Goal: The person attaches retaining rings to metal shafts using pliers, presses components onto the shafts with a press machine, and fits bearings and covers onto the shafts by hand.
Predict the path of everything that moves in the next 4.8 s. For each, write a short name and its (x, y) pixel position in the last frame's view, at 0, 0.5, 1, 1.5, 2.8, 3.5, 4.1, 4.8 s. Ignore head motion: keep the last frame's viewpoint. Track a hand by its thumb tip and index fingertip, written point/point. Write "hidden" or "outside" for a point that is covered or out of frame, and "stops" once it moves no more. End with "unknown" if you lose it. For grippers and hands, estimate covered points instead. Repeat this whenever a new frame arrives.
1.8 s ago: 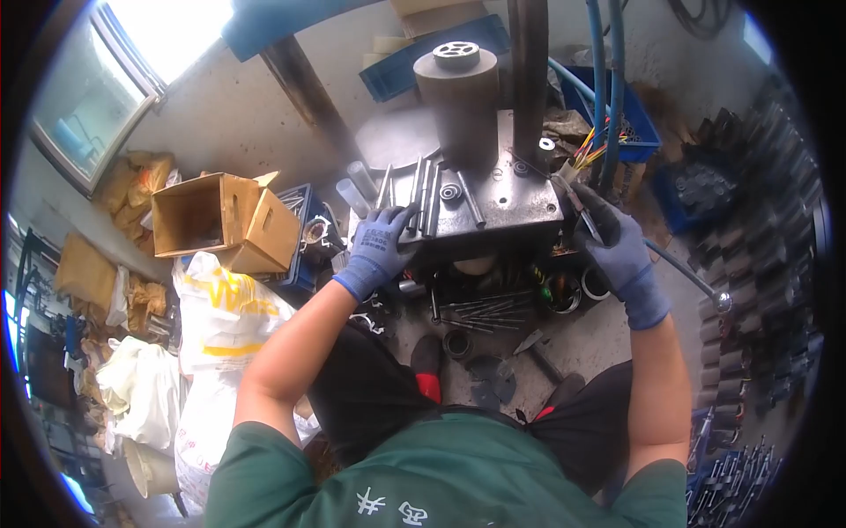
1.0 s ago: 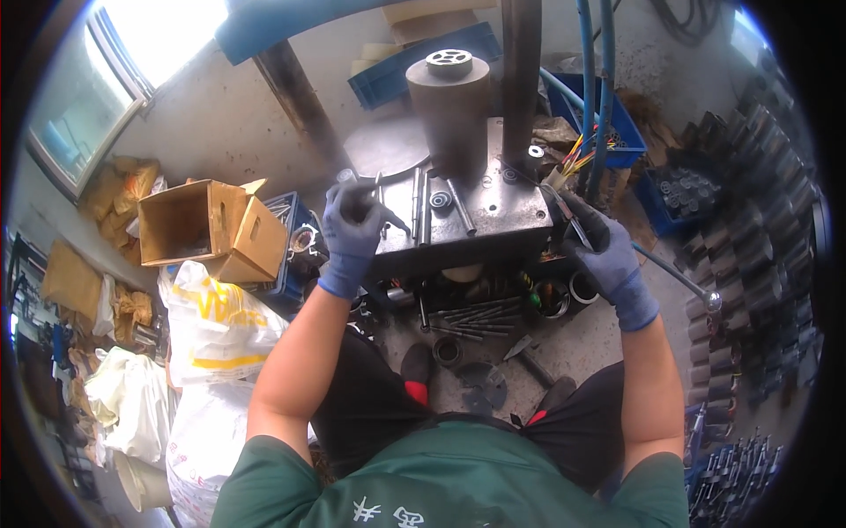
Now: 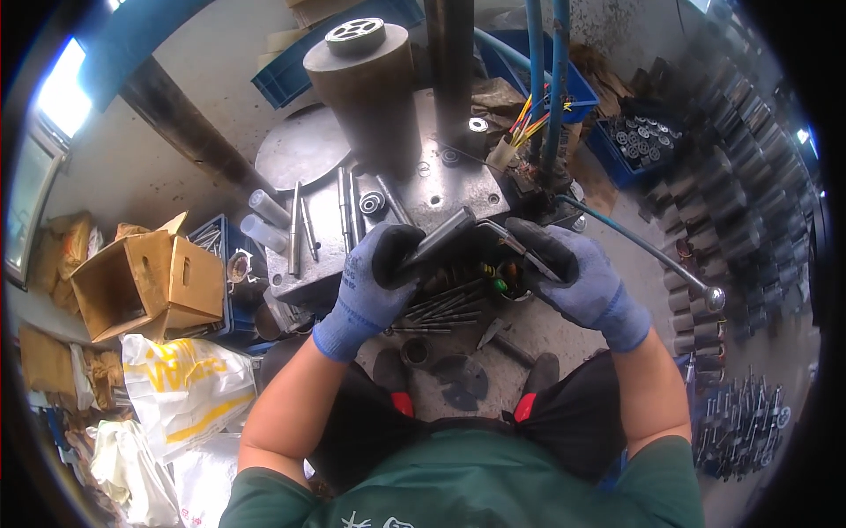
retaining ring pliers: (517, 247) (524, 267) (523, 285) (519, 297) (500, 307) (493, 307) (478, 316) (523, 232)
stepped steel shaft: (426, 247) (425, 272) (425, 298) (432, 315) (438, 307) (435, 314) (427, 310) (408, 264)
left hand: (424, 265)/(419, 240) (413, 285)/(429, 256) (425, 308)/(450, 249) (426, 331)/(471, 275) (434, 327)/(452, 278) (451, 285)/(464, 295) (436, 298)/(448, 276) (401, 250)/(416, 231)
right hand: (534, 279)/(514, 224) (540, 294)/(514, 246) (546, 303)/(511, 265) (537, 310)/(504, 280) (518, 327)/(481, 287) (514, 322)/(474, 289) (498, 331)/(463, 301) (519, 264)/(510, 225)

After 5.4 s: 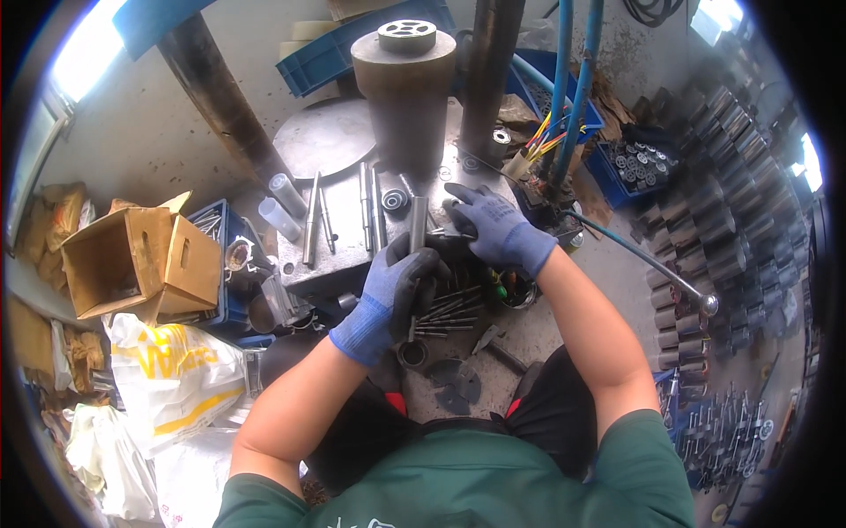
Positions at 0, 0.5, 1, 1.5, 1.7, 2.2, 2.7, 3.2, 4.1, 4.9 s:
retaining ring pliers: (452, 234) (465, 208) (444, 211) (478, 236) (511, 215) (532, 244) (528, 252) (522, 248) (487, 263) (492, 266)
stepped steel shaft: (416, 248) (410, 251) (402, 251) (424, 248) (427, 249) (448, 252) (472, 263) (433, 253) stops
left hand: (432, 249)/(440, 249) (401, 227)/(421, 225) (386, 229)/(413, 231) (402, 217)/(438, 227) (409, 222)/(442, 228) (454, 237)/(463, 232) (494, 268)/(492, 260) (453, 248)/(451, 240) stops
right hand: (471, 234)/(454, 209) (467, 215)/(467, 193) (452, 222)/(450, 204) (486, 235)/(484, 231) (486, 234)/(488, 217) (500, 255)/(494, 237) (500, 256)/(501, 248) (516, 288)/(504, 236) (513, 288)/(489, 237) (515, 288)/(493, 240)

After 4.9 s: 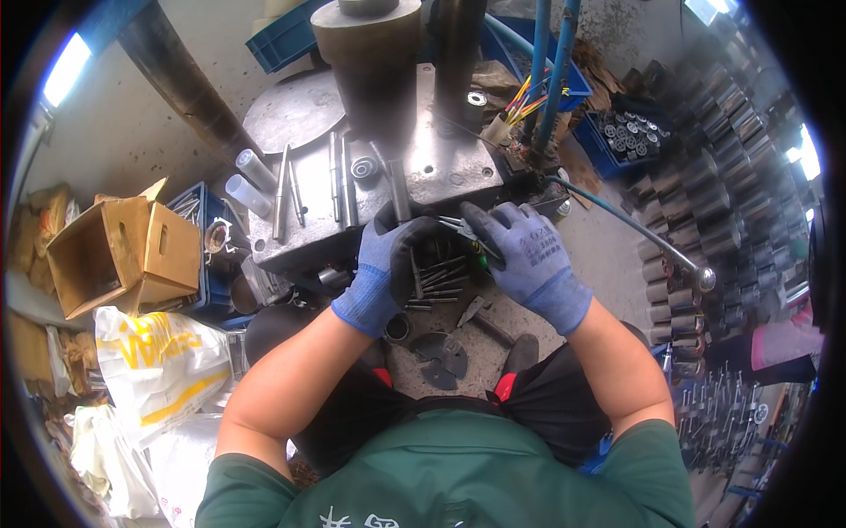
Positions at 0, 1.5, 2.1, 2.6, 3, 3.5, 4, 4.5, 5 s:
retaining ring pliers: (469, 234) (519, 232) (528, 258) (525, 257) (499, 273) (498, 265) (484, 257) (505, 258) (488, 250)
stepped steel shaft: (403, 222) (431, 235) (445, 271) (448, 272) (449, 274) (446, 274) (444, 238) (453, 256) (437, 245)
left hand: (427, 221)/(423, 213) (429, 248)/(439, 205) (438, 288)/(476, 237) (452, 287)/(472, 238) (445, 276)/(464, 251) (455, 260)/(465, 257) (438, 239)/(449, 214) (457, 271)/(469, 223) (438, 240)/(452, 229)
right hand: (495, 257)/(470, 206) (528, 254)/(509, 212) (544, 279)/(514, 244) (536, 276)/(508, 241) (518, 290)/(486, 257) (514, 285)/(481, 253) (500, 276)/(474, 245) (517, 277)/(500, 250) (505, 273)/(486, 240)

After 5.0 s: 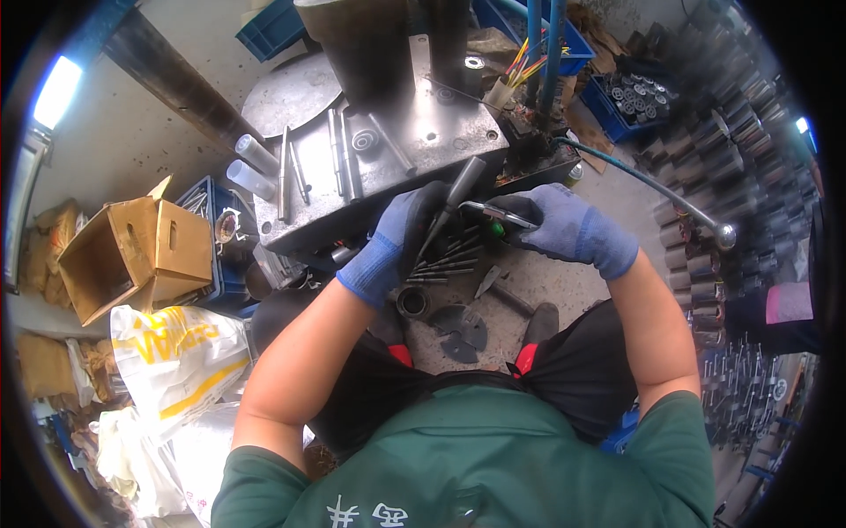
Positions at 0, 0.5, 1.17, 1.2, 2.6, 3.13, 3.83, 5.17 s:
retaining ring pliers: (497, 214) (490, 230) (464, 187) (462, 184) (451, 126) stops
stepped steel shaft: (446, 213) (444, 223) (425, 168) (415, 166) (318, 156) (352, 176) (432, 241) (417, 179)
left hand: (446, 207)/(460, 195) (436, 212)/(450, 196) (406, 161)/(406, 150) (402, 157)/(399, 144) (291, 120)/(334, 124) (337, 133)/(357, 129) (434, 235)/(446, 221) (451, 157)/(449, 139)
right hand: (516, 236)/(495, 204) (507, 253)/(490, 231) (490, 219)/(470, 192) (490, 214)/(469, 190) (493, 170)/(481, 137) (474, 159)/(469, 127) (461, 242)/(464, 228) (690, 222)/(702, 165)

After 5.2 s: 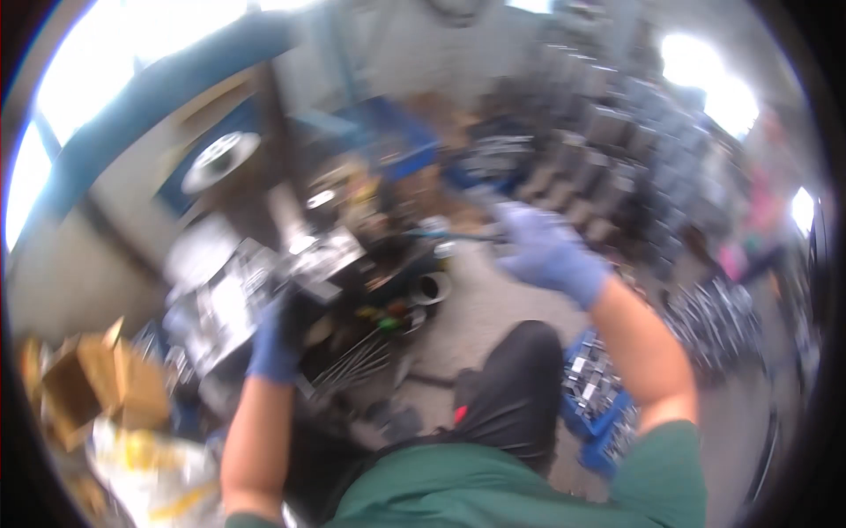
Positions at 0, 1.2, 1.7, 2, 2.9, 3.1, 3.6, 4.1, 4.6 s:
stepped steel shaft: (301, 301) (166, 146) (199, 126) (199, 121) (176, 114) (190, 109) (206, 108) (210, 123) (213, 121)
blue press lever with ball knob: (456, 236) (429, 183) (437, 185) (433, 186) (452, 211) (459, 216) (454, 216) (451, 218) (452, 245)
left hand: (320, 277)/(319, 264) (183, 147)/(178, 144) (203, 126)/(197, 123) (204, 123)/(195, 115) (186, 112)/(186, 99) (186, 108)/(192, 105) (213, 102)/(210, 115) (230, 146)/(217, 139) (247, 148)/(220, 135)
right hand: (505, 248)/(497, 199) (441, 109)/(436, 70) (446, 113)/(446, 101) (443, 112)/(445, 105) (476, 177)/(479, 167) (487, 188)/(490, 178) (483, 189)/(485, 180) (482, 195)/(480, 183) (494, 292)/(482, 277)

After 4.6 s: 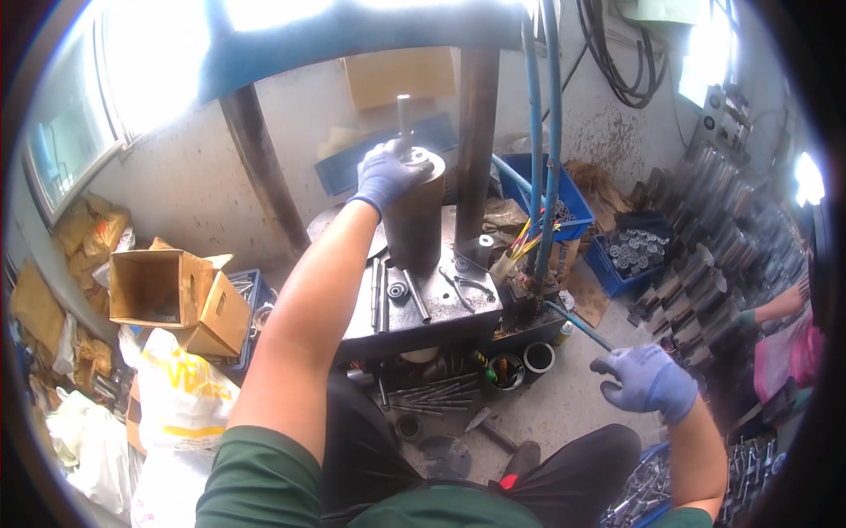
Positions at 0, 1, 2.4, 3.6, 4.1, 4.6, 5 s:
stepped steel shaft: (404, 125) (412, 128) (419, 116) (417, 118) (411, 130) stops
blue press lever with ball knob: (587, 331) (582, 354) (581, 347) (584, 343) (583, 348) (586, 347) (583, 340)
left hand: (432, 165)/(406, 141) (436, 162)/(404, 148) (437, 147)/(414, 137) (438, 155)/(405, 140) (433, 162)/(401, 143) stops
right hand: (607, 387)/(601, 370) (599, 412)/(610, 413) (609, 405)/(619, 403) (619, 405)/(612, 396) (612, 416)/(606, 410) (614, 411)/(606, 401) (617, 394)/(608, 385)

